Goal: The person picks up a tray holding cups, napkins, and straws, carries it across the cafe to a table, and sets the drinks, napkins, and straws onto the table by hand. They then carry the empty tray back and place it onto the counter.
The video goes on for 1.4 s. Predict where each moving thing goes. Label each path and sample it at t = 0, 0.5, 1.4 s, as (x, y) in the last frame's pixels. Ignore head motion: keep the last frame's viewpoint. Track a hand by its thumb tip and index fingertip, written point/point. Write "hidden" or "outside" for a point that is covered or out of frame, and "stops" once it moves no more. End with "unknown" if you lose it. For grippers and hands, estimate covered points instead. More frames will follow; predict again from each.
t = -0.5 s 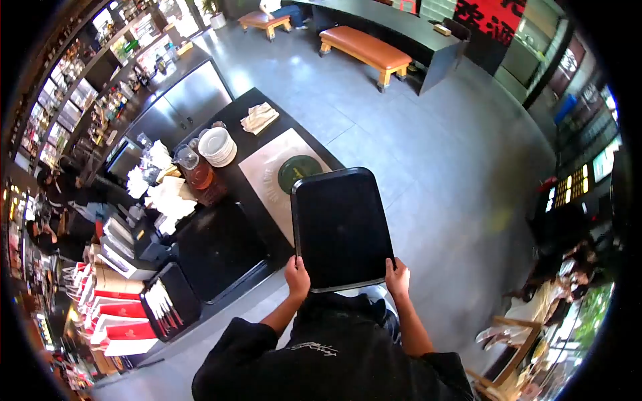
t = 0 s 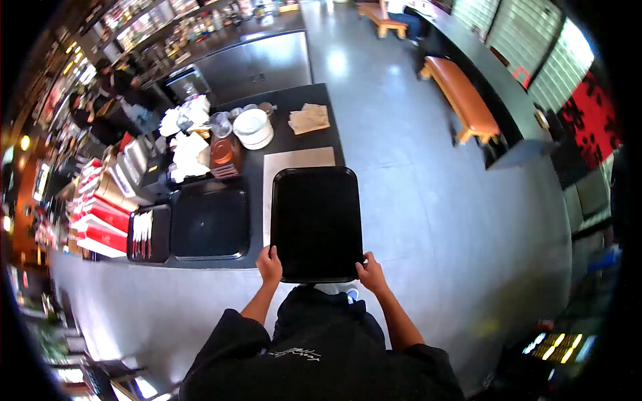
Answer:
black rectangular serving tray: (316, 225) (305, 198) (302, 198)
left hand: (274, 246)/(272, 247) (266, 219)/(264, 221) (266, 224)/(261, 220)
right hand: (357, 264)/(363, 259) (343, 229)/(350, 227) (338, 229)/(346, 229)

